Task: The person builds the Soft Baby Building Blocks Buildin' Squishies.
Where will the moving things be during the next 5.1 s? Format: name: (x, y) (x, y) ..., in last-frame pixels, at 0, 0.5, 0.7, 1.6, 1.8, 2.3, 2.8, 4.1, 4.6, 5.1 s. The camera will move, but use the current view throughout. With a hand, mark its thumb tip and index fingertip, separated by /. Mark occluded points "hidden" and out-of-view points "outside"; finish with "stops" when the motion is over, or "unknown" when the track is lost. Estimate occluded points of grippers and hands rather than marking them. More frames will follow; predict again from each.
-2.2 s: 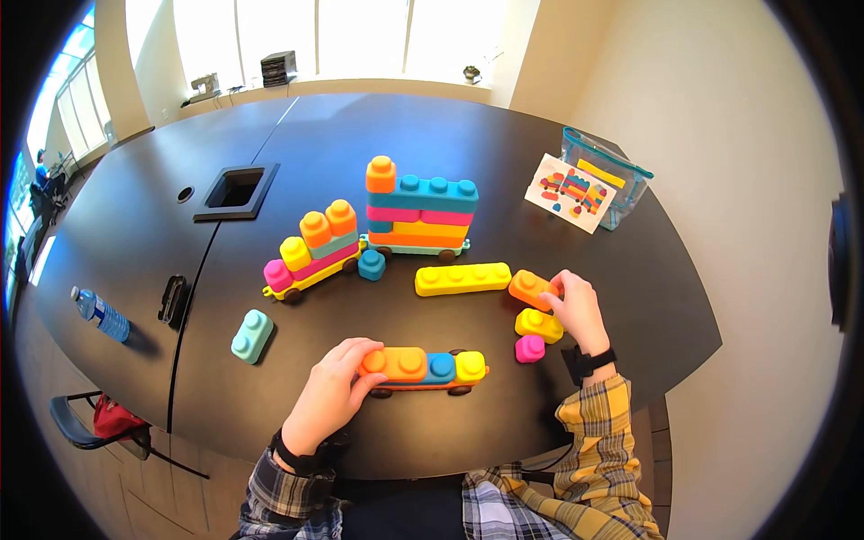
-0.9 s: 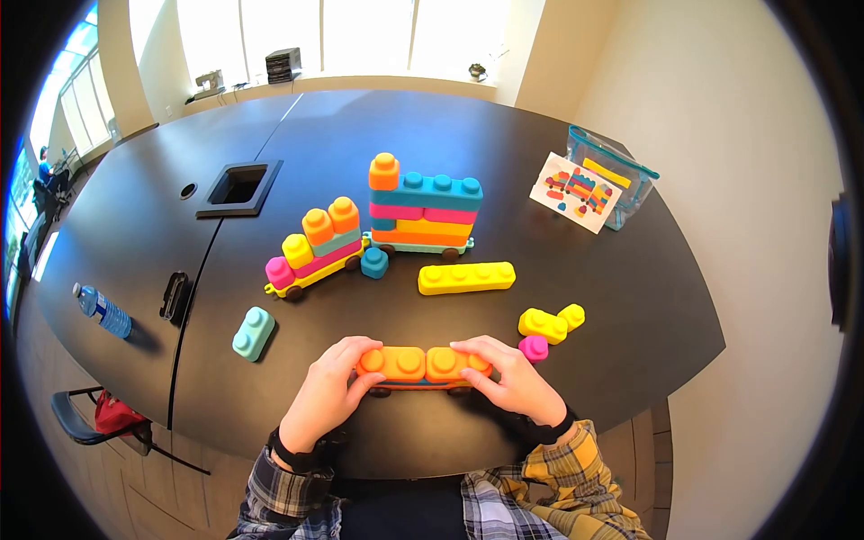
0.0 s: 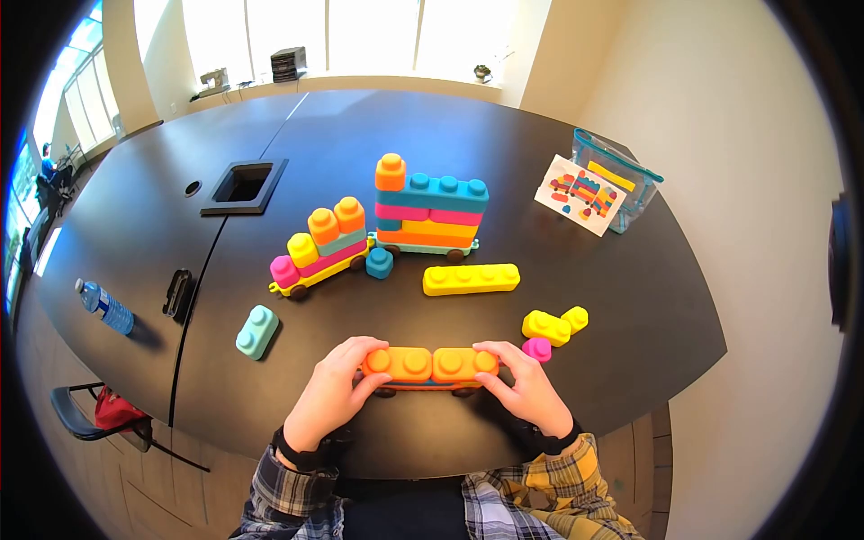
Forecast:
orange two-stud block: (464, 363) (484, 368) stops
yellow two-stud block: (547, 327) (546, 327) (546, 325) (398, 356) stops
yellow single-stud block: (575, 319) (575, 319) (575, 319) (575, 319) (575, 319) (575, 319) (575, 319) (459, 353) stops
right hand: (476, 374)/(476, 344) (552, 324)/(563, 306) (557, 333)/(567, 315) (415, 361)/(412, 331) (412, 361)/(405, 330) (412, 364)/(405, 336) (446, 355)/(446, 319) (462, 370)/(459, 327) (450, 372)/(448, 331) (450, 369)/(447, 330)

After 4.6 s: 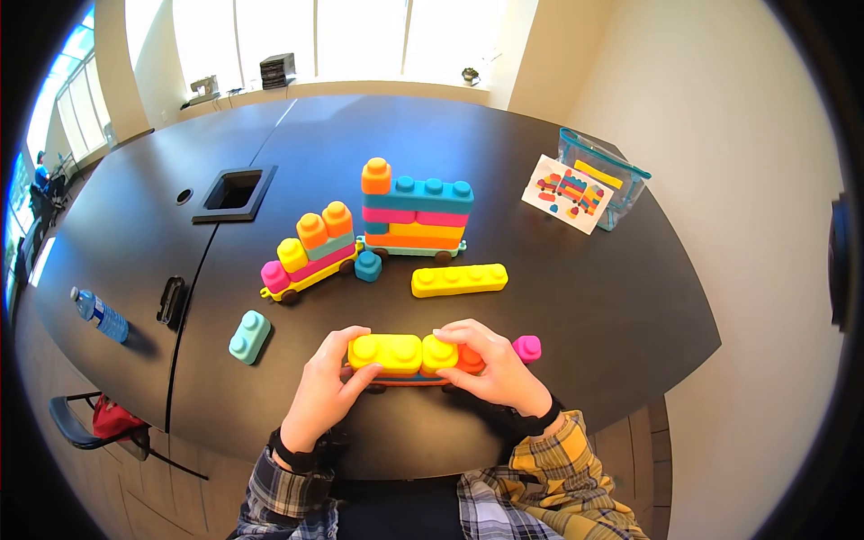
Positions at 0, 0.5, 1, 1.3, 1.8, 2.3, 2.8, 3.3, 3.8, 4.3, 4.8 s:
blue single-stud block: (367, 266) (367, 266) (370, 267) (371, 260) (450, 304) (472, 348) (468, 352) (457, 372) stops
long yellow four-stud block: (459, 279) (459, 279) (459, 279) (459, 279) (459, 279) (459, 279) (459, 279) (459, 279) (458, 277) (423, 329) (419, 341)
left hand: (375, 364)/(365, 328) (347, 328)/(361, 317) (363, 267)/(369, 252) (367, 264)/(371, 245) (418, 336)/(428, 286) (369, 366)/(372, 334) (364, 365)/(368, 331) (367, 364)/(368, 331) (367, 364)/(370, 328) (354, 356)/(339, 291) (359, 353)/(358, 315)
right hand: (439, 371)/(435, 331) (438, 368)/(434, 330) (438, 370)/(434, 330) (444, 370)/(441, 322) (448, 329)/(457, 271) (474, 363)/(476, 325) (467, 368)/(469, 332) (493, 323)/(495, 290) (495, 287)/(487, 260) (488, 347)/(480, 304) (472, 359)/(466, 317)

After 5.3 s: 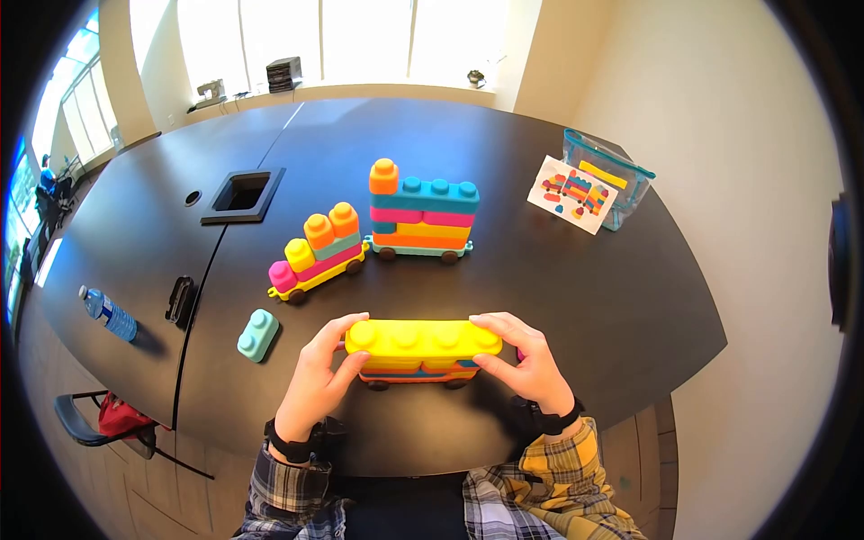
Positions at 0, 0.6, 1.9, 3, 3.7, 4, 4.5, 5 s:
orange wheeled block train car: (417, 378) (410, 379) (416, 379) (415, 378) (412, 378) (413, 374) (513, 297) (518, 291)
orange two-stud block: (450, 373) (450, 373) (450, 373) (450, 373) (439, 373) (441, 369) (536, 303) (536, 295)
yellow two-stud block: (391, 363) (391, 363) (391, 363) (391, 363) (387, 367) (383, 362) (497, 265) (506, 256)
yellow single-stud block: (439, 364) (439, 364) (439, 364) (439, 364) (428, 371) (433, 365) (536, 289) (536, 278)
blue single-stud block: (467, 363) (467, 363) (467, 363) (467, 363) (457, 371) (466, 365) (562, 304) (557, 293)
long yellow four-stud block: (424, 339) (418, 339) (427, 354) (419, 357) (415, 359) (416, 355) (525, 268) (531, 259)
mint two-stud block: (257, 335) (261, 331) (425, 327) (418, 331) (418, 331) (418, 328) (543, 247) (544, 238)
pink single-stud block: (520, 355) (520, 355) (520, 355) (529, 311) (480, 334) (483, 330) (589, 275) (578, 266)
left hand: (365, 350)/(364, 312) (270, 347)/(245, 311) (406, 344)/(406, 297) (376, 356)/(365, 312) (369, 360)/(357, 311) (363, 363)/(353, 323) (471, 259)/(484, 216) (490, 255)/(494, 210)
right hand: (474, 356)/(470, 314) (470, 357)/(470, 312) (468, 357)/(469, 305) (509, 325)/(530, 285) (458, 364)/(467, 290) (461, 377)/(452, 336) (540, 318)/(549, 291) (540, 308)/(551, 286)

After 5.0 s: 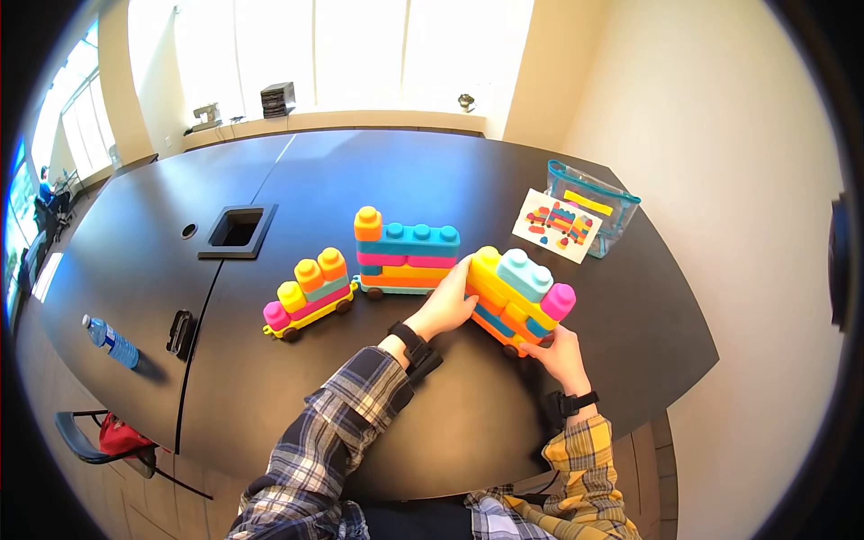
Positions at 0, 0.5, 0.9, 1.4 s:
left hand: (473, 293)/(476, 249) (405, 361)/(409, 335) (178, 396)/(193, 414) (152, 392)/(172, 411)
right hand: (521, 342)/(533, 320) (552, 353)/(566, 335) (613, 396)/(599, 409) (629, 393)/(609, 411)

